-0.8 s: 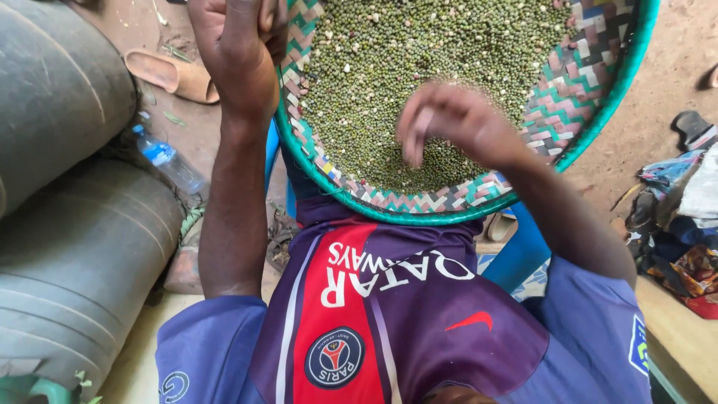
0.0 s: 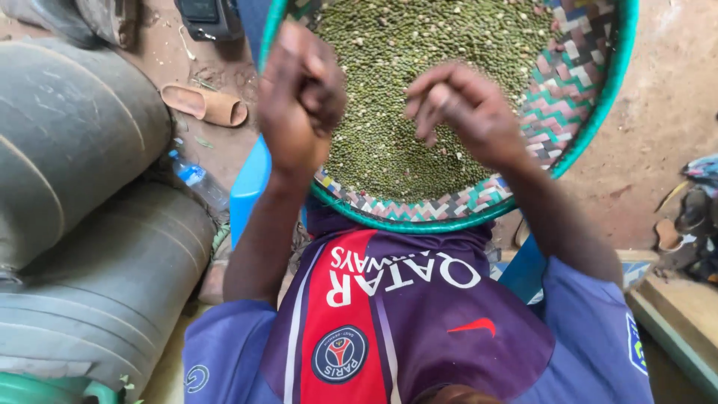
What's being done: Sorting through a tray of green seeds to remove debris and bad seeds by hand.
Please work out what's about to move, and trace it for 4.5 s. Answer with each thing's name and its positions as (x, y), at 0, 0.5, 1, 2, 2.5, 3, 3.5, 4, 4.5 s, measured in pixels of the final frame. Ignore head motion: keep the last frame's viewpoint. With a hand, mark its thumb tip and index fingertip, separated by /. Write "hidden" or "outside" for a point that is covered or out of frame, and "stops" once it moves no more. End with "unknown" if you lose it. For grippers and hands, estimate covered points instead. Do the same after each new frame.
pile of green seeds: (421, 90) (421, 90) (421, 90) (422, 57) (422, 93) (425, 94) (427, 90) (429, 92) (431, 94)
left hand: (293, 44)/(315, 77) (467, 155)/(441, 145) (561, 171)/(562, 156) (418, 30)/(412, 18) (388, 84)/(377, 37) (394, 158)/(389, 82) (410, 174)/(418, 121) unknown
right hand: (436, 89)/(416, 90) (529, 131)/(507, 149) (643, 162)/(627, 174) unknown

